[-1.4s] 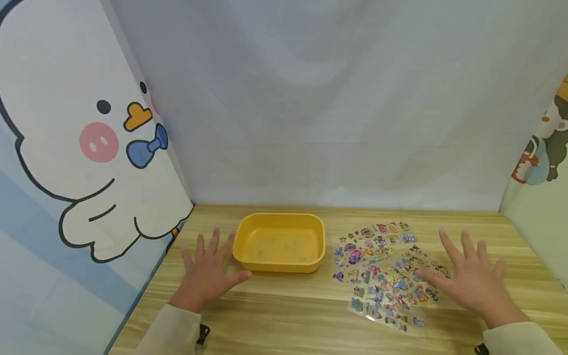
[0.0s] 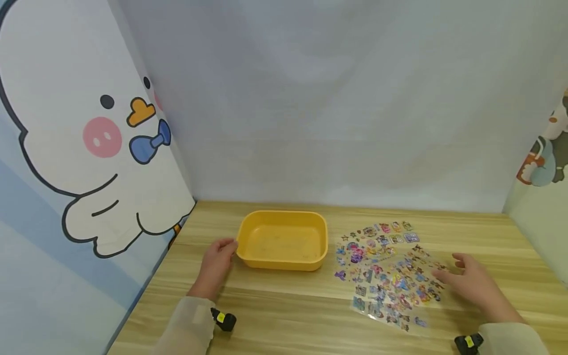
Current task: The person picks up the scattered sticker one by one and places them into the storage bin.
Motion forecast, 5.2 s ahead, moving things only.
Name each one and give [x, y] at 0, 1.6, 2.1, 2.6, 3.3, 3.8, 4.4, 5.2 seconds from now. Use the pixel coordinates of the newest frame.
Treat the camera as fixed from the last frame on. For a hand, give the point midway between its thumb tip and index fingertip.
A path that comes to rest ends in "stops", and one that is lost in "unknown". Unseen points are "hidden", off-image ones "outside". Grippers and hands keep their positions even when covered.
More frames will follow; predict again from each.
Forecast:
clear sticker sheet with small brown figures: [421, 267] [425, 267] [426, 263] [428, 260] [425, 257] [410, 252] [378, 248] [330, 233]
right hand: [431, 255] [437, 268] [436, 273] [438, 266] [431, 269] [414, 263] [388, 256] [341, 241]

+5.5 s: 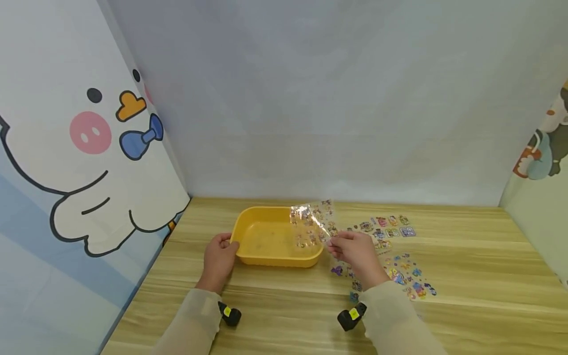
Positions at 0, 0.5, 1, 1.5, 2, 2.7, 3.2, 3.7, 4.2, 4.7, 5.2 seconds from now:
clear sticker sheet with small brown figures: [313, 225] [303, 232] [299, 241] [276, 242] stops
clear sticker sheet with square pictures: [389, 229] [389, 229] [389, 229] [389, 229] [389, 229] [389, 229] [389, 229] [389, 229] [378, 226] stops
right hand: [326, 233] [310, 238] [306, 238] [315, 240] [325, 243] [350, 233] [371, 220] [381, 216] [387, 216] [385, 219] [388, 220]

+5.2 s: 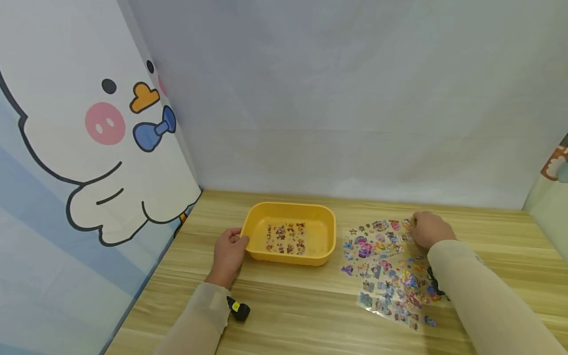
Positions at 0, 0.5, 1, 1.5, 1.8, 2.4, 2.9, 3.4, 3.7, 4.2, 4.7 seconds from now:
clear sticker sheet with square pictures: [396, 232] [396, 232] [395, 232] [397, 233] [398, 232] [396, 233] [394, 224] [386, 215] [378, 213] [359, 214] [329, 217]
right hand: [402, 221] [403, 218] [403, 222] [404, 224] [403, 223] [400, 220] [403, 212] [395, 205] [388, 204] [370, 207] [344, 209]

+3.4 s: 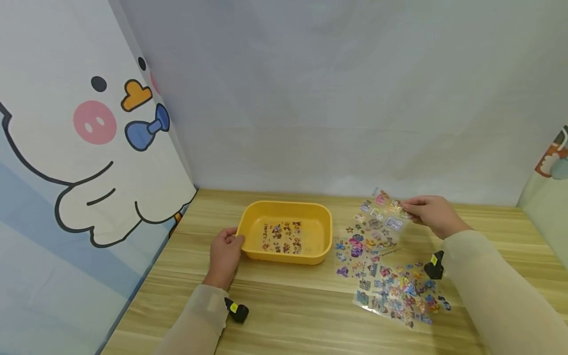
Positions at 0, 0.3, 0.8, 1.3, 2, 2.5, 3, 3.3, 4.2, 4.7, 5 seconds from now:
clear sticker sheet with square pictures: [382, 214] [374, 212] [355, 213] [326, 216] [308, 216] [303, 226] [302, 229] [292, 237] stops
right hand: [391, 203] [384, 203] [367, 205] [341, 208] [322, 207] [313, 213] [312, 215] [315, 213] [344, 212] [366, 213] [367, 214]

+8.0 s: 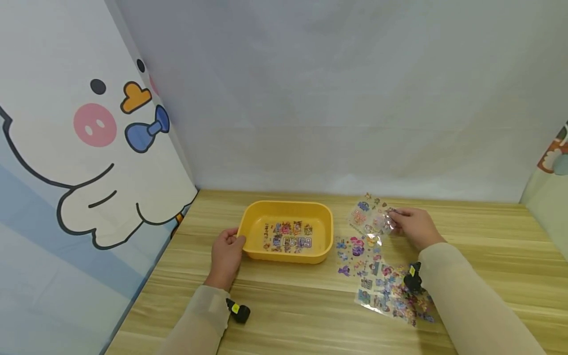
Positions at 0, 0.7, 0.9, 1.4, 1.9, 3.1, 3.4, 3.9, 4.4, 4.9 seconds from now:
clear sticker sheet with pastel figures and stars: [371, 218] [379, 201] [374, 201] [357, 202] [332, 209] [308, 225] [305, 228] [303, 230] [291, 236] [291, 236]
right hand: [379, 213] [391, 200] [387, 199] [369, 201] [345, 206] [316, 211] [313, 215] [316, 217] [326, 216] [351, 220]

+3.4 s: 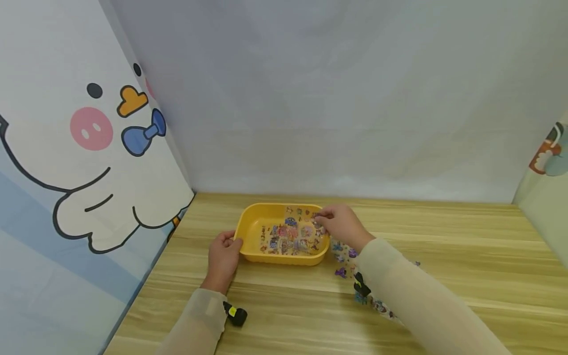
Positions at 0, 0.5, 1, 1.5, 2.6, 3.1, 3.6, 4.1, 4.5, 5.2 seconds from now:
clear sticker sheet with pastel figures and stars: [302, 230] [300, 232] [288, 238] stops
right hand: [310, 217] [313, 218] [322, 218] [348, 222] [396, 248] [411, 259] [408, 273] [406, 266] stops

